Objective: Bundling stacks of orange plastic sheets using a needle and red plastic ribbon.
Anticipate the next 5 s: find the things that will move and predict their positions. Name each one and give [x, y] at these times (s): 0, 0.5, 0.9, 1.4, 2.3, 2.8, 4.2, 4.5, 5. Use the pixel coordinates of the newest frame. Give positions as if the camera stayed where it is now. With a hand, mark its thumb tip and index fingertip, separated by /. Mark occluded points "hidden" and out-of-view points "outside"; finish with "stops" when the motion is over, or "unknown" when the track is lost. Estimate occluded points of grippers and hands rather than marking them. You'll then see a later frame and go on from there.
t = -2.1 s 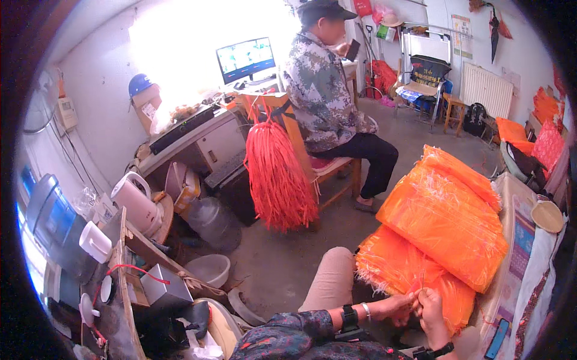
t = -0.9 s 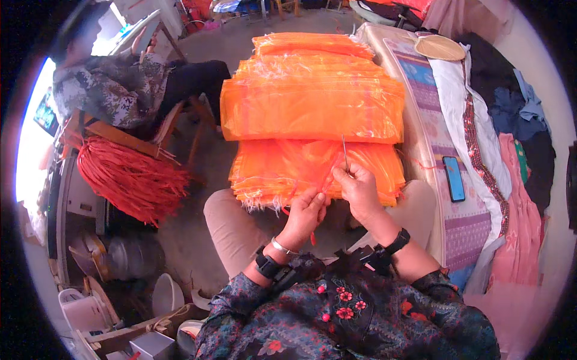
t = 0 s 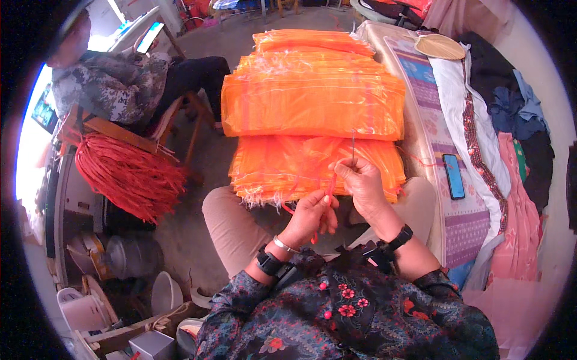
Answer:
long metal needle: [353, 149] [356, 154] hidden hidden hidden [326, 191] [361, 184] [369, 167] [347, 145]
red plastic ribbon: [329, 192] [326, 193] [324, 201] [314, 206] [319, 226] [318, 223] [335, 226] [339, 218] [323, 184]
left hand: [327, 195]/[336, 204] [324, 196]/[330, 195] [320, 196]/[330, 207] [316, 224]/[315, 222] [302, 206]/[307, 198] [311, 203]/[308, 202] [330, 209]/[323, 220] [309, 196]/[310, 203] [296, 153]/[301, 158]
right hand: [338, 166]/[341, 165] [341, 166]/[342, 165] [332, 210]/[331, 212] [319, 216]/[322, 212] [313, 199]/[300, 210] [319, 205]/[320, 210] [348, 197]/[351, 192] [361, 185]/[360, 176] [305, 141]/[313, 136]

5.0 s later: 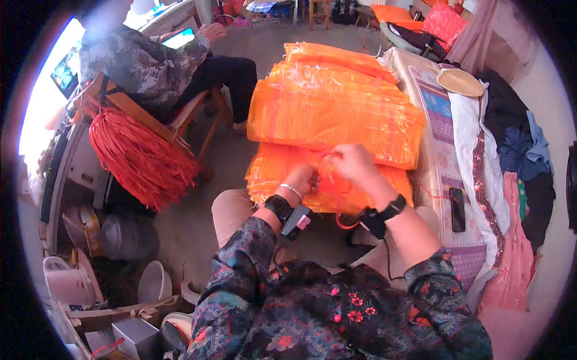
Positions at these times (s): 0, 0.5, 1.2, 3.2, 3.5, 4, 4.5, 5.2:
long metal needle: [365, 167] [350, 148] hidden hidden hidden hidden [386, 208] hidden
red plastic ribbon: [337, 200] [342, 214] hidden hidden hidden hidden hidden hidden
left hand: [314, 166]/[318, 172] [308, 168]/[312, 167] [307, 163]/[306, 164] [252, 180]/[256, 175] [258, 192]/[260, 190] [206, 158]/[206, 159] [155, 160]/[154, 161] [316, 218]/[323, 232]
right hand: [329, 156]/[336, 153] [343, 158]/[347, 159] [358, 142]/[360, 145] [403, 208]/[402, 205] [403, 216]/[401, 209] [386, 212]/[382, 215] [389, 216]/[383, 219] [335, 208]/[325, 213]

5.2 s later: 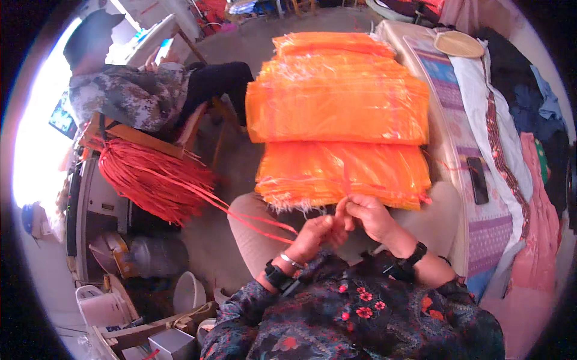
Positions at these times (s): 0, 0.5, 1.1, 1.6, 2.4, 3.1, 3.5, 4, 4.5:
long metal needle: hidden hidden [353, 198] [354, 200] [354, 206] [350, 199] [398, 191] [430, 185] [448, 190]
red plastic ribbon: [288, 229] [329, 241] [304, 232] [305, 232] [302, 233] [324, 234] [357, 192] [415, 206] [415, 199]
red plastic ribbon: [230, 212] [238, 217] [241, 214] [238, 213] [236, 214] [227, 209] [258, 212] [232, 194] [232, 194]
orange plastic mesh sheet: [337, 112] [337, 112] [337, 112] [337, 112] [337, 112] [337, 112] [337, 112] [341, 115] [348, 158]
left hand: [331, 216]/[340, 229] [329, 180]/[338, 183] [348, 198]/[351, 197] [345, 196]/[348, 191] [346, 197]/[348, 194] [304, 202]/[312, 202] [207, 225]/[207, 223] [331, 124]/[329, 112] [341, 184]/[344, 174]
right hand: [348, 203]/[339, 210] [338, 248]/[332, 249] [356, 214]/[348, 214] [354, 216]/[347, 215] [360, 215]/[353, 212] [343, 221]/[334, 226] [478, 181]/[475, 178] [434, 198]/[431, 195] [451, 200]/[445, 200]

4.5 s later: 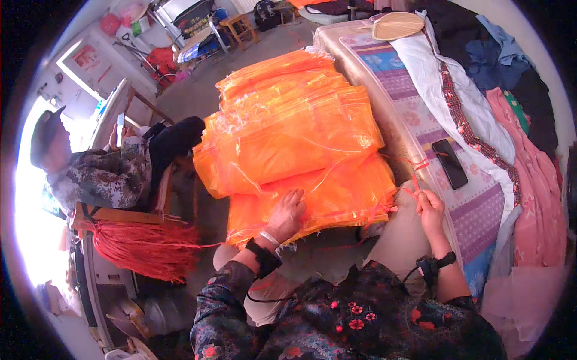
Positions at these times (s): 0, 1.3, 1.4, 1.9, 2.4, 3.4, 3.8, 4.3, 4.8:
long metal needle: [416, 184] hidden hidden [375, 196] [386, 194] [354, 198] [348, 187] [347, 189] [315, 187]
red plastic ribbon: [383, 205] [370, 220] [373, 221] [375, 220] [390, 196] [381, 189] hidden hidden hidden
orange plastic mesh sheet: [305, 184] [306, 201] [309, 200] [305, 204] [309, 204] [312, 201] [303, 204] [306, 201] [298, 200]
left hand: [302, 214]/[302, 204] [251, 241]/[247, 239] [253, 245]/[250, 243] [245, 243]/[237, 237] [239, 249]/[241, 244] [331, 194]/[337, 191] [335, 189]/[337, 188] [317, 212]/[316, 206] [315, 205]/[312, 198]
right hand: [421, 194]/[415, 196] [387, 200]/[380, 188] [387, 206]/[380, 194] [387, 207]/[383, 198] [385, 207]/[386, 200] [367, 205]/[359, 200] [361, 184]/[351, 175] [359, 192]/[343, 184] [325, 189]/[307, 185]

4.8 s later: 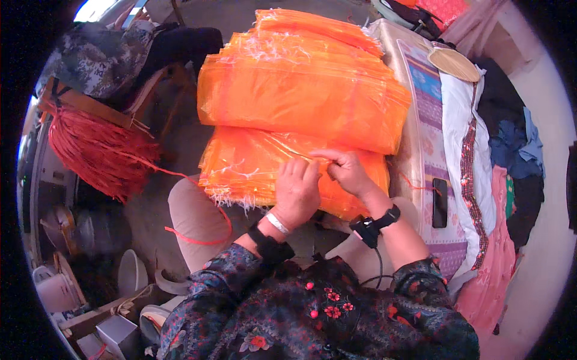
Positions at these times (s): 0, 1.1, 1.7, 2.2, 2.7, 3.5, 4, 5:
long metal needle: [319, 159] [278, 163] [275, 149] [279, 150] [283, 152] [286, 142] hidden hidden
orange plastic mesh sheet: [293, 164] [271, 160] [263, 162] [266, 157] [275, 162] [281, 157] [277, 155] [289, 140]
left hand: [314, 178]/[315, 170] [250, 167]/[252, 165] [240, 168]/[237, 171] [286, 168]/[287, 159] [270, 165]/[262, 156] [302, 165]/[297, 162] [288, 150]/[285, 148] [285, 150]/[279, 151]
right hand: [329, 166]/[313, 153] [306, 165]/[291, 160] [293, 147]/[290, 152] [292, 154]/[273, 146] [307, 142]/[290, 145] [309, 129]/[294, 134] [302, 141]/[298, 144] [313, 118]/[312, 122]

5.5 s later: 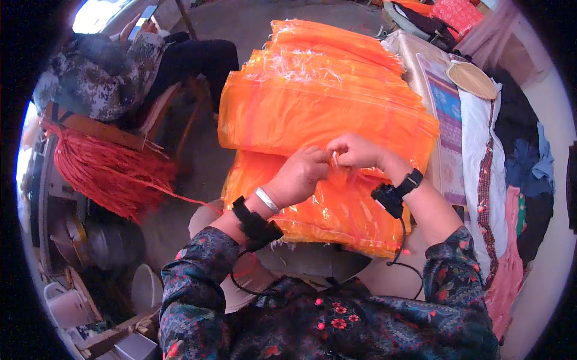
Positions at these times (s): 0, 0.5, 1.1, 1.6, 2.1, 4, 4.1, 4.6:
long metal needle: hidden hidden [324, 255] [342, 206] hidden hidden [357, 239] [375, 215]
red plastic ribbon: hidden hidden [319, 229] [332, 195] [348, 215] [319, 250] [332, 257] [327, 251]
orange plastic mesh sheet: [325, 175] [324, 183] [323, 193] [326, 192] [330, 196] [323, 220] stops
left hand: [320, 179]/[320, 178] [320, 177]/[323, 174] [311, 174]/[307, 178] [334, 177]/[331, 162] [346, 189]/[350, 180] [318, 227]/[323, 237] [326, 239]/[334, 246] [327, 247]/[336, 255]
right hand: [339, 166]/[333, 169] [346, 173]/[341, 178] [333, 270]/[334, 275] [331, 224]/[329, 226] [356, 220]/[349, 225] [341, 261]/[337, 259] [343, 245]/[340, 240] [351, 222]/[354, 216]

